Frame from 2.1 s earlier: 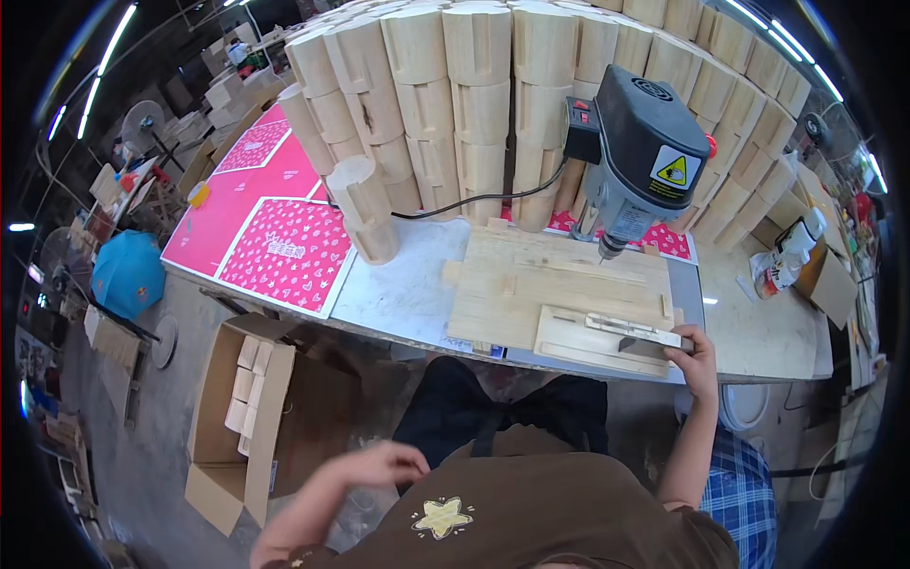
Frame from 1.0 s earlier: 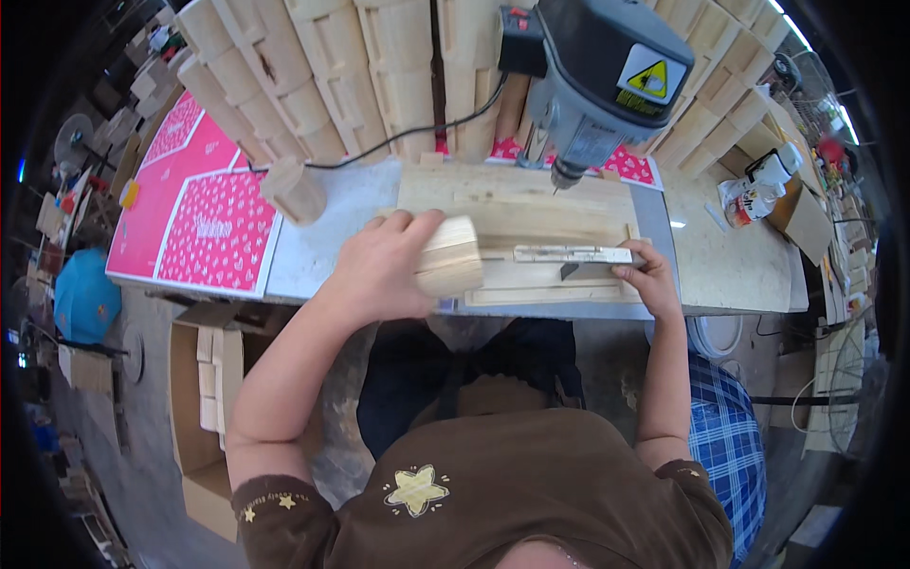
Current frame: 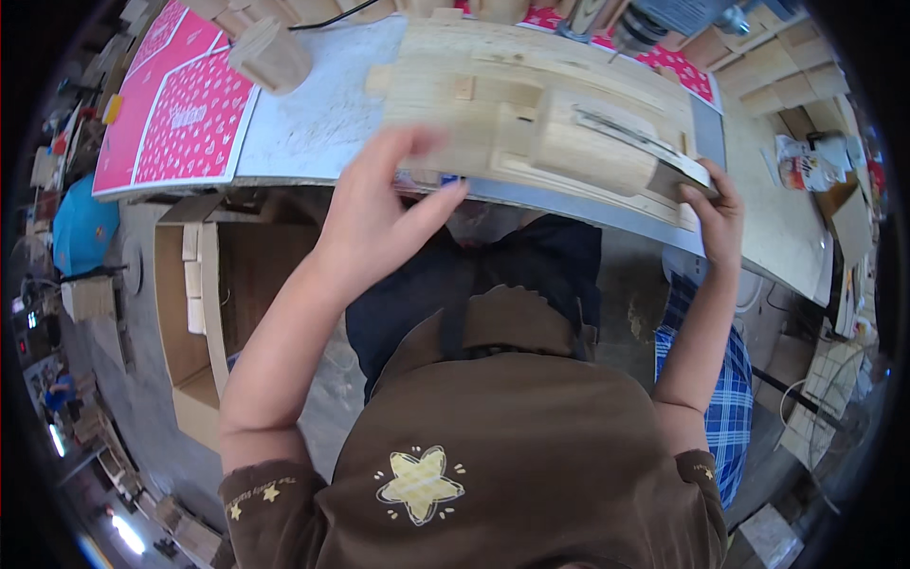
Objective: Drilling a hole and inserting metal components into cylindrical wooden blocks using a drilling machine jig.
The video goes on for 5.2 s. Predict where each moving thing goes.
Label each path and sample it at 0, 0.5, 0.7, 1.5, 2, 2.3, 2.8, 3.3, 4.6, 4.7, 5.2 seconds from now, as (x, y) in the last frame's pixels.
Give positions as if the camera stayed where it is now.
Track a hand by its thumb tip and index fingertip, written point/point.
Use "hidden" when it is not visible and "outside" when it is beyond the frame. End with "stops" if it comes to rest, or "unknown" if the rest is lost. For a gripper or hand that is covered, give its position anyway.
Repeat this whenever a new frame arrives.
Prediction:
grooved cylindrical wooden block: (594, 144) (594, 144) (594, 144) (594, 144) (594, 144) (594, 144) (594, 144) (594, 144) (594, 144) (587, 110) (561, 89)
wooden drilling jig with metal guide arm: (647, 168) (663, 165) (656, 167) (653, 175) (659, 178) (685, 181) (708, 174) (709, 177) (637, 174) (623, 143) (613, 110)
left hand: (459, 197)/(443, 146) (382, 390)/(367, 382) (374, 390)/(370, 394) (351, 376)/(348, 379) (356, 377)/(362, 387) (400, 425)/(404, 428) (364, 372)/(375, 375) (348, 368)/(345, 366) (420, 69)/(405, 60) (471, 90)/(447, 65) (515, 128)/(505, 82)
right hand: (680, 191)/(688, 162) (696, 189)/(702, 163) (686, 189)/(693, 162) (686, 191)/(693, 169) (689, 195)/(695, 169) (711, 191)/(715, 163) (725, 187)/(726, 161) (722, 190)/(728, 164) (670, 191)/(678, 167) (658, 158)/(667, 133) (637, 124)/(647, 100)

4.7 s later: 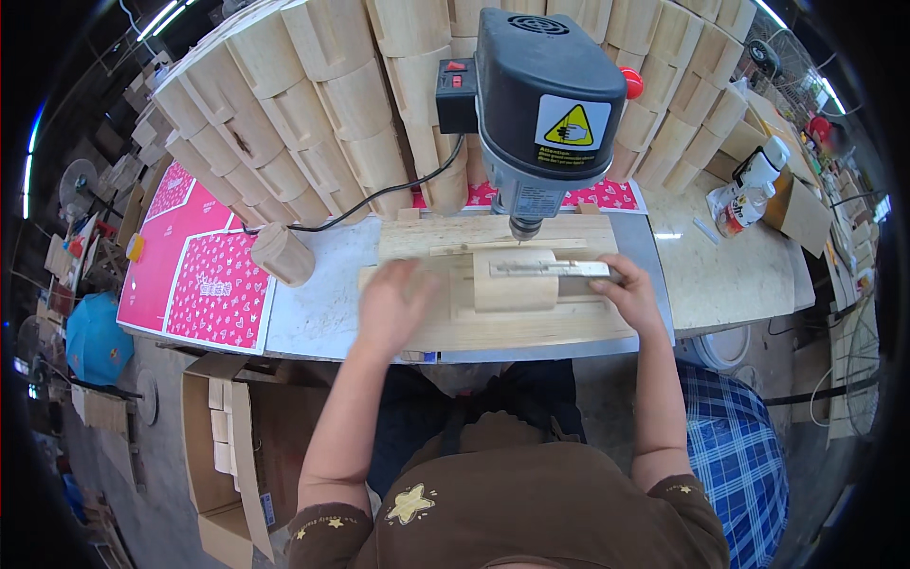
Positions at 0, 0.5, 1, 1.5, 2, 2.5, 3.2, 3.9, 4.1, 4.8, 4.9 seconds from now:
grooved cylindrical wooden block: (515, 282) (495, 269) (491, 268) (492, 272) (500, 263) (489, 269) (525, 266) stops
wooden drilling jig with metal guide arm: (563, 284) (544, 265) (546, 266) (544, 268) (555, 264) (541, 268) (576, 265) stops
drill press feed lever with red knob: (630, 84) (630, 84) (630, 84) (643, 156) (611, 226) (647, 114) (658, 160) hidden hidden hidden hidden
left hand: (434, 283)/(416, 263) (475, 300)/(461, 265) (466, 304)/(461, 272) (468, 304)/(458, 277) (479, 298)/(467, 267) (465, 309)/(456, 280) (498, 301)/(488, 271) (500, 295)/(488, 265) (485, 301)/(477, 268) (411, 530)/(423, 524) (409, 524)/(419, 507)
right hand: (593, 287)/(596, 263) (570, 266)/(574, 242) (653, 75)/(641, 64) (637, 126)/(637, 136) (608, 241)/(601, 227) (628, 88)/(624, 95) (643, 135)/(639, 136) (669, 121)/(667, 119) unknown

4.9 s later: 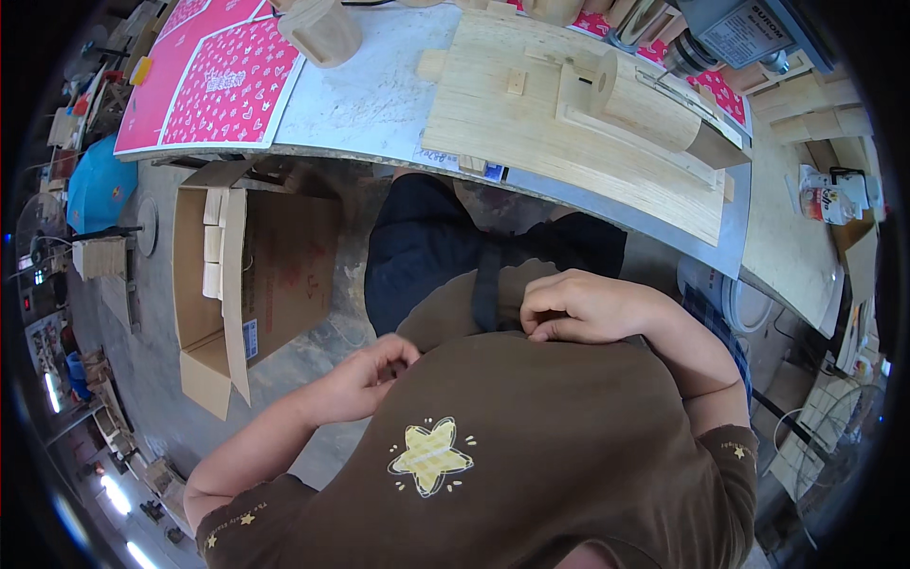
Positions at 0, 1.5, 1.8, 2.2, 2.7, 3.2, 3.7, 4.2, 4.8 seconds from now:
grooved cylindrical wooden block: (647, 102) (647, 102) (647, 102) (613, 138) (560, 147) (483, 165) (543, 166) (629, 109) (614, 91)
wooden drilling jig with metal guide arm: (702, 144) (702, 144) (690, 138) (668, 182) (644, 200) (618, 204) (636, 213) (679, 143) (671, 125)
left hand: (417, 389)/(432, 367) outside (584, 112)/(577, 82) (564, 175)/(556, 119) (515, 187)/(504, 130) (460, 114)/(452, 146) (527, 125)/(511, 156) (589, 147)/(580, 88) (563, 126)/(558, 74)
right hand: (535, 342)/(536, 329) (719, 266)/(712, 240) (729, 150)/(741, 134) (691, 204)/(706, 190) (705, 228)/(715, 208) (696, 229)/(705, 206) (695, 241)/(706, 219) (699, 157)/(709, 142) (691, 128)/(706, 112)

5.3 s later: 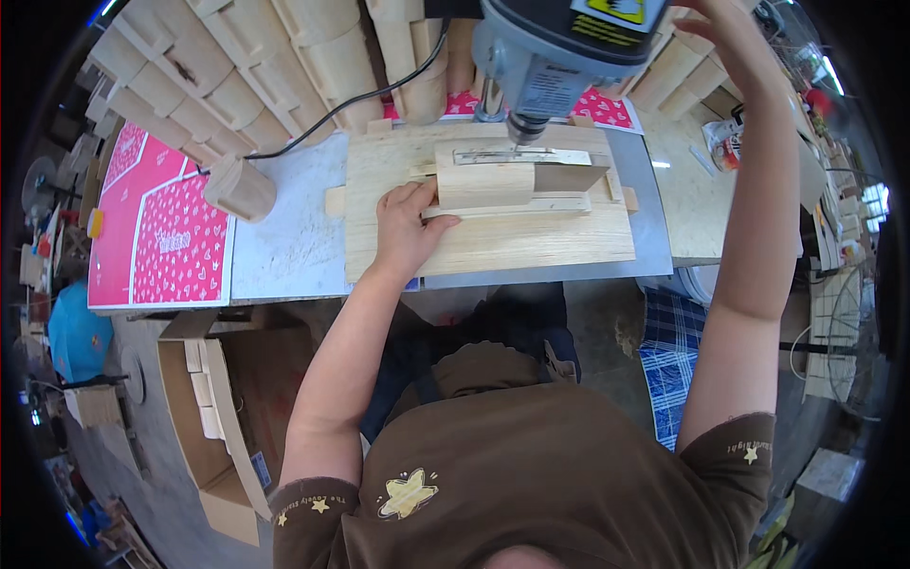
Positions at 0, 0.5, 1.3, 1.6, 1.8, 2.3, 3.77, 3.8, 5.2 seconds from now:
grooved cylindrical wooden block: (485, 178) (481, 179) (525, 174) (517, 176) (515, 177) (512, 175) (486, 222) (492, 217) (484, 176)
wooden drilling jig with metal guide arm: (545, 179) (539, 178) (580, 179) (574, 179) (570, 178) (569, 176) (547, 220) (551, 218) (543, 179)
drill press feed lever with red knob: hidden (648, 99) (665, 78) (671, 71) (629, 124) (691, 62) outside outside (659, 99)
left hand: (454, 223)/(442, 184) (449, 221)/(440, 182) (488, 216)/(476, 179) (482, 219)/(471, 181) (480, 219)/(469, 181) (481, 216)/(468, 185) (456, 212)/(453, 226) (458, 210)/(455, 222) (454, 221)/(442, 186)
right hand: outside (656, 90)/(655, 94) outside (677, 36)/(666, 47) (640, 147)/(630, 141) (678, 32)/(664, 30) (570, 223)/(570, 197) (573, 222)/(573, 196) (676, 81)/(677, 98)

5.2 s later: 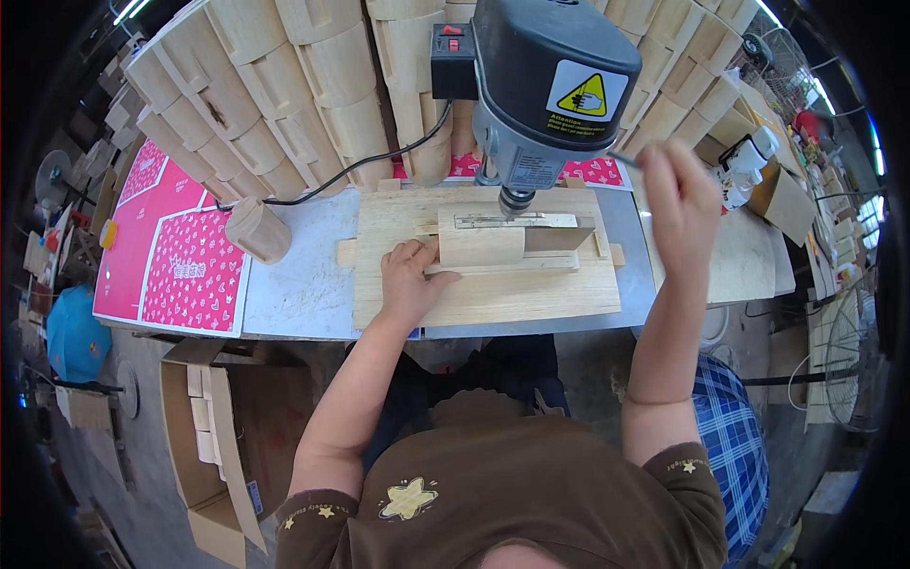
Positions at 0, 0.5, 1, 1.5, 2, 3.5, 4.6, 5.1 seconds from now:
grooved cylindrical wooden block: (481, 239) (479, 240) (480, 236) (509, 235) (510, 236) (301, 316) (238, 496) (250, 479)
wooden drilling jig with metal guide arm: (535, 240) (534, 242) (533, 237) (562, 237) (558, 239) (508, 286) (541, 263) (568, 247)
drill press feed lever with red knob: (637, 164) (593, 212) (632, 172) (640, 141) (590, 206) hidden hidden hidden
left hand: (454, 279)/(443, 246) (452, 280)/(440, 245) (457, 278)/(447, 243) (480, 275)/(468, 241) (481, 275)/(470, 241) (274, 324)/(283, 317) (239, 502)/(243, 512) (253, 493)/(253, 495)
right hand: (646, 151)/(648, 165) (578, 234)/(579, 220) (630, 165)/(625, 167) (642, 116)/(633, 125) (581, 229)/(580, 214) (562, 280)/(564, 259) (573, 260)/(582, 225) (617, 253)/(619, 228)

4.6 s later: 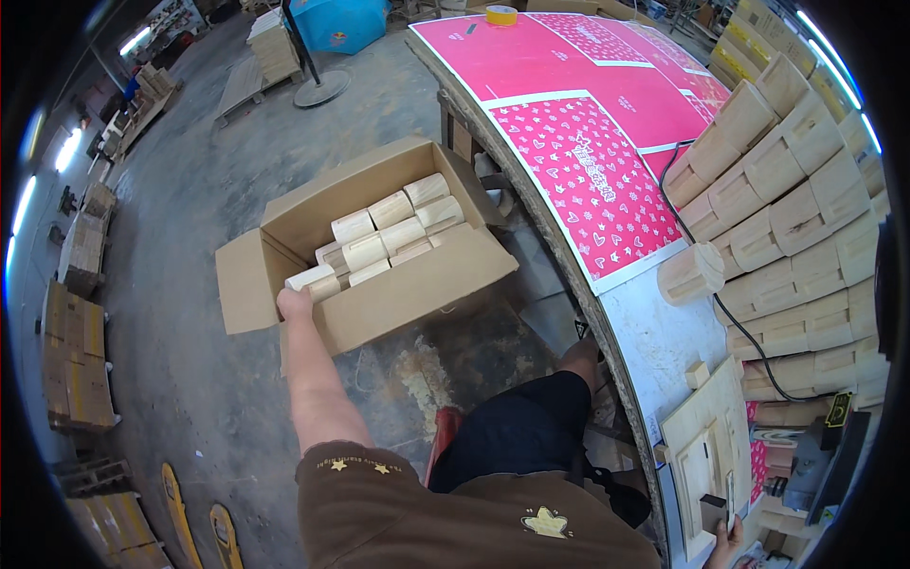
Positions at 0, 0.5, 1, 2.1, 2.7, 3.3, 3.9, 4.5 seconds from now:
grooved cylindrical wooden block: (311, 283) (336, 286) (341, 270) hidden hidden hidden hidden hidden
pinkish grooved cylindrical wooden block: (691, 273) (691, 273) (691, 273) (718, 380) (693, 466) (693, 475) (705, 489) (725, 461)
wooden drilling jig with metal guide arm: (708, 498) (708, 498) (694, 497) (694, 520) (690, 513) (694, 511) (704, 519) (728, 489)
left hand: (307, 288)/(294, 294) (321, 296)/(317, 294) (349, 251)/(340, 243) (723, 375)/(735, 340) (700, 475)/(706, 453) (713, 468)/(718, 444) (676, 493)/(708, 459) (689, 455)/(711, 433)
right hand: (722, 520)/(738, 508) (717, 533)/(730, 524) (705, 535)/(716, 527) (695, 553)/(708, 544) (698, 535)/(710, 526) (698, 534)/(711, 524) (703, 526)/(717, 518) (739, 500)/(754, 493)

